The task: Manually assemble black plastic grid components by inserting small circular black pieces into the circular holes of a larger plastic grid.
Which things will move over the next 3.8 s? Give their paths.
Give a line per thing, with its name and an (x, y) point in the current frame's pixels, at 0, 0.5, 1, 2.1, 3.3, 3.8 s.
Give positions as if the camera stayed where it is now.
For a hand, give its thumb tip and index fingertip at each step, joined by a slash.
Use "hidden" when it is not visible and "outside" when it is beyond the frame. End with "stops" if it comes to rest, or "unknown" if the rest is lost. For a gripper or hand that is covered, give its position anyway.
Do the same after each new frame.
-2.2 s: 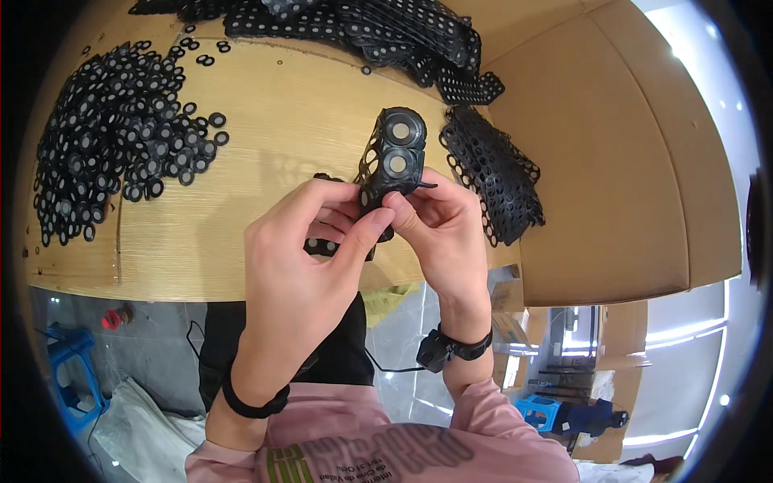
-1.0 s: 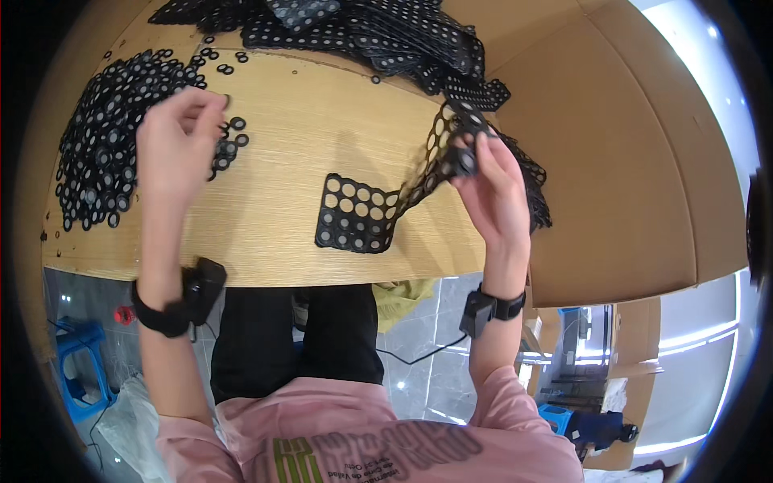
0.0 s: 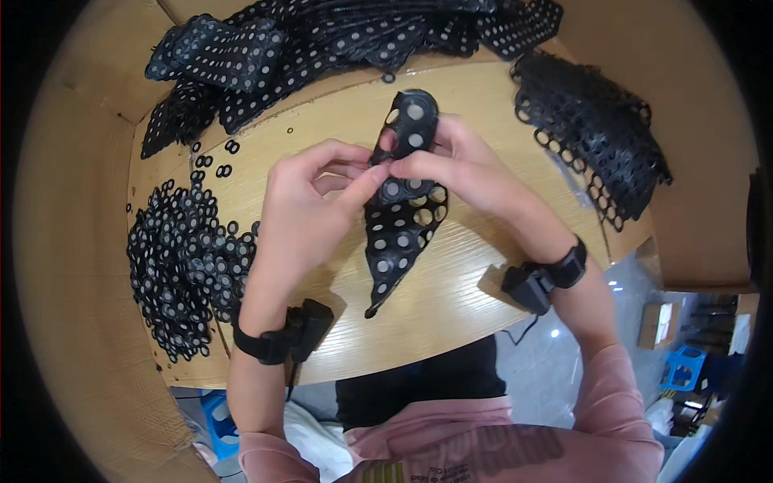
black perforated sheet of discs: (405, 199) (401, 206) (401, 208) (398, 196) (390, 214) (392, 201)
small black disc with grey centre: hidden hidden hidden (232, 177) (227, 193) (227, 193)
left hand: (379, 177)/(372, 164) (380, 193)/(370, 170) (366, 193)/(369, 168) (226, 163)/(224, 154) (377, 184)/(364, 168) (353, 168)/(360, 156)
right hand: (393, 160)/(386, 146) (378, 172)/(385, 168) (382, 181)/(387, 168) (406, 159)/(395, 141) (379, 178)/(379, 172) (392, 163)/(391, 149)

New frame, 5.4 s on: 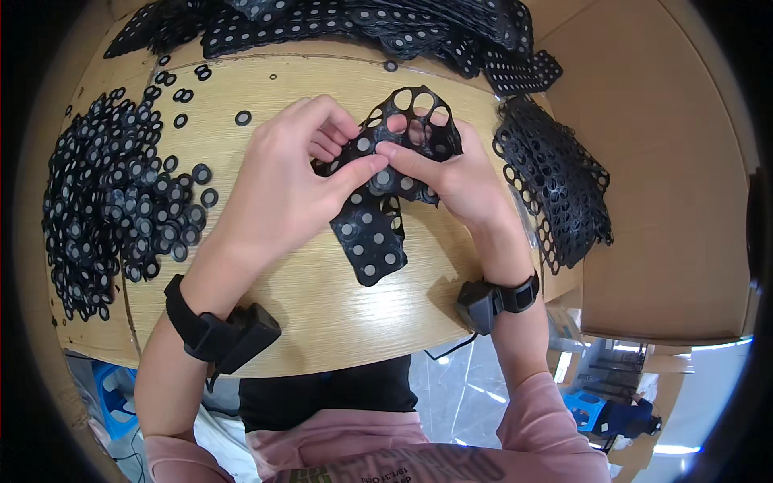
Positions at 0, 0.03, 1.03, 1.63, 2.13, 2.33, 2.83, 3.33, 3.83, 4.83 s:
black perforated sheet of discs: (386, 181) (387, 181) (402, 173) (407, 165) (395, 177) (396, 179) (398, 180) (393, 186) (395, 165) (409, 174)
small black disc with grey centre: hidden hidden (352, 129) (266, 115) (213, 110) stops
small black disc with grey centre: hidden hidden hidden hidden hidden hidden (371, 147) (360, 136) (349, 124) (217, 128)
left hand: (373, 163)/(351, 138) (372, 163)/(350, 139) (348, 124)/(355, 133) (253, 96)/(248, 92) (374, 165)/(364, 140) (369, 164)/(363, 136) (355, 153)/(362, 140) (360, 165)/(356, 157) (338, 117)/(344, 119) (360, 166)/(367, 151)
right hand: (385, 149)/(388, 134) (385, 150)/(387, 134) (395, 151)/(406, 129) (441, 135)/(433, 119) (400, 148)/(394, 127) (382, 144)/(387, 146) (388, 158)/(399, 164) (374, 165)/(385, 167) (409, 137)/(404, 135) (386, 160)/(386, 157)

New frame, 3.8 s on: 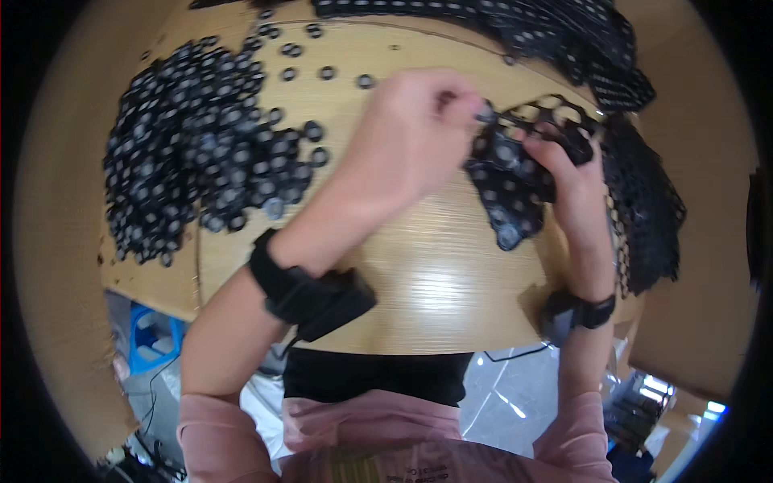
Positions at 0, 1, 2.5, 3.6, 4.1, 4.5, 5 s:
black perforated sheet of discs: (519, 163) (533, 175) (548, 166) (512, 138) (507, 133) (512, 134) (511, 142)
small black disc with grey centre: (483, 112) (330, 89) stops
left hand: (473, 103)/(474, 106) (489, 156)/(496, 143) (463, 108)/(466, 107) (509, 134)/(494, 139) (506, 134)/(496, 126) (504, 132)/(486, 130) (498, 163)/(488, 156)
right hand: (537, 139)/(531, 135) (516, 156)/(514, 153) (568, 149)/(552, 135) (564, 133)/(567, 120) (524, 159)/(518, 148) (527, 149)/(511, 148) (513, 173)/(501, 172)

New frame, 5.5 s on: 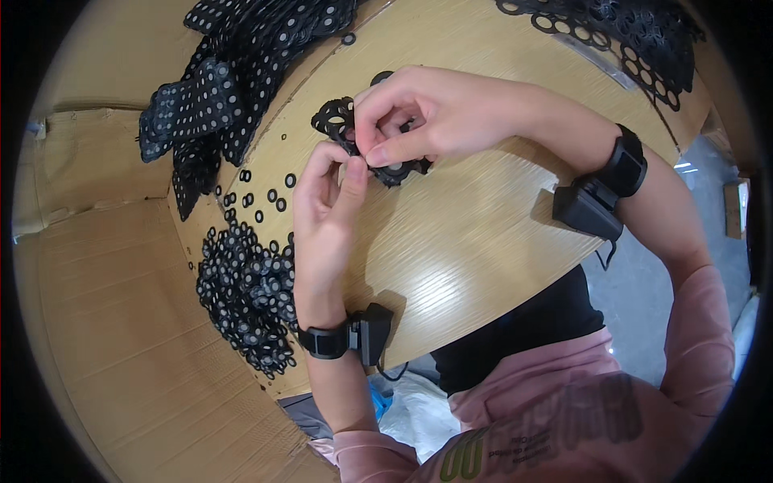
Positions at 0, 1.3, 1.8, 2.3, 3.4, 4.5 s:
black perforated sheet of discs: (356, 130) (369, 133) (364, 134) (367, 134) (352, 124) (374, 130)
left hand: (363, 160)/(358, 168) (363, 156)/(354, 142) (355, 159)/(349, 142) (358, 174)/(355, 159) (351, 162)/(354, 151) (320, 152)/(317, 140)
right hand: (375, 165)/(384, 165) (372, 128)/(385, 139) (379, 139)/(383, 142) (384, 166)/(386, 166) (377, 154)/(379, 152) (367, 116)/(382, 127)

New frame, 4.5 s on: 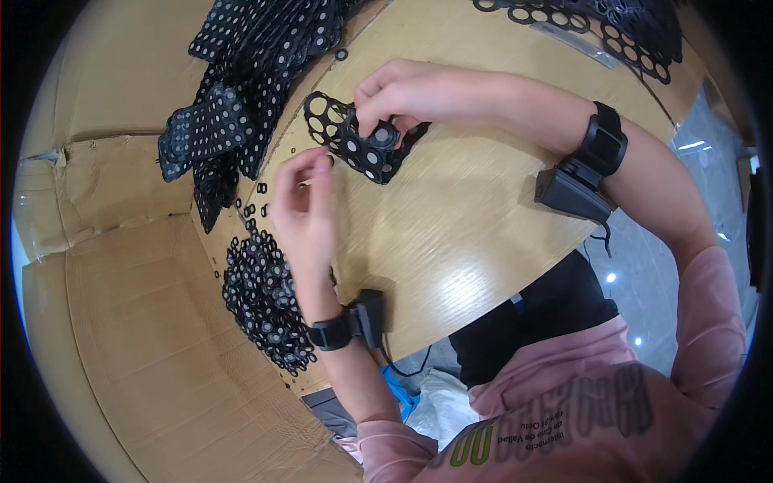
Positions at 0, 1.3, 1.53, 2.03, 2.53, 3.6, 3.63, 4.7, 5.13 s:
black perforated sheet of discs: (365, 139) (372, 143) (372, 143) (374, 146) (362, 146) (353, 146) (354, 146) (348, 149) (355, 155)
small black disc with grey centre: hidden hidden hidden hidden hidden hidden hidden (359, 183) (340, 191)
left hand: (322, 163)/(319, 152) (369, 171)/(356, 139) (373, 172)/(358, 140) (373, 173)/(357, 144) (362, 177)/(349, 157) (372, 190)/(361, 180) (372, 190)/(362, 181) (347, 181)/(353, 176) (326, 189)/(333, 187)
right hand: (356, 127)/(373, 136) (373, 152)/(385, 155) (374, 156)/(386, 157) (379, 155)/(391, 158) (382, 165)/(392, 162) (389, 176)/(395, 169) (390, 176)/(396, 169) (380, 172)/(393, 164) (374, 165)/(395, 155)

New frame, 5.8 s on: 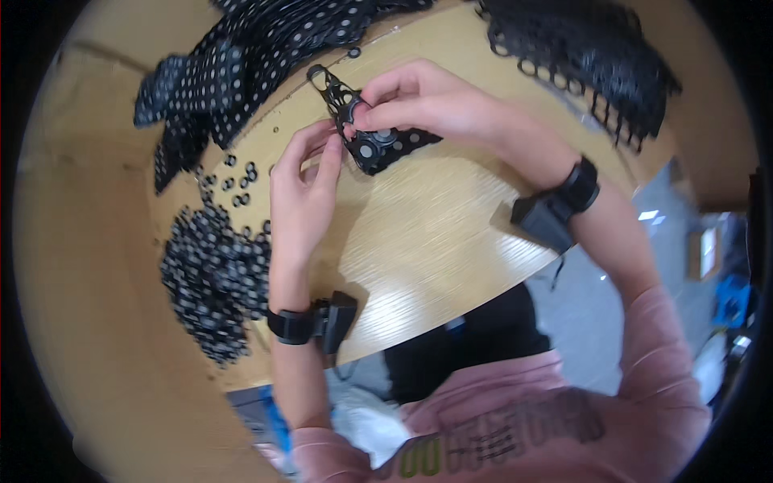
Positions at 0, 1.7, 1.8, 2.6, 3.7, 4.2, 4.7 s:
black perforated sheet of discs: (368, 130) (334, 124) (334, 123) (342, 119) (342, 124) (344, 126) (348, 126)
left hand: (331, 141)/(328, 131) (327, 149)/(322, 136) (328, 150)/(324, 137) (350, 151)/(346, 136) (359, 160)/(355, 163) (336, 154)/(340, 149) (269, 165)/(268, 150)
right hand: (360, 121)/(357, 128) (356, 136)/(352, 133) (357, 138)/(353, 134) (361, 137)/(364, 138) (369, 168)/(368, 158) (370, 125)/(368, 128) (378, 99)/(373, 104)

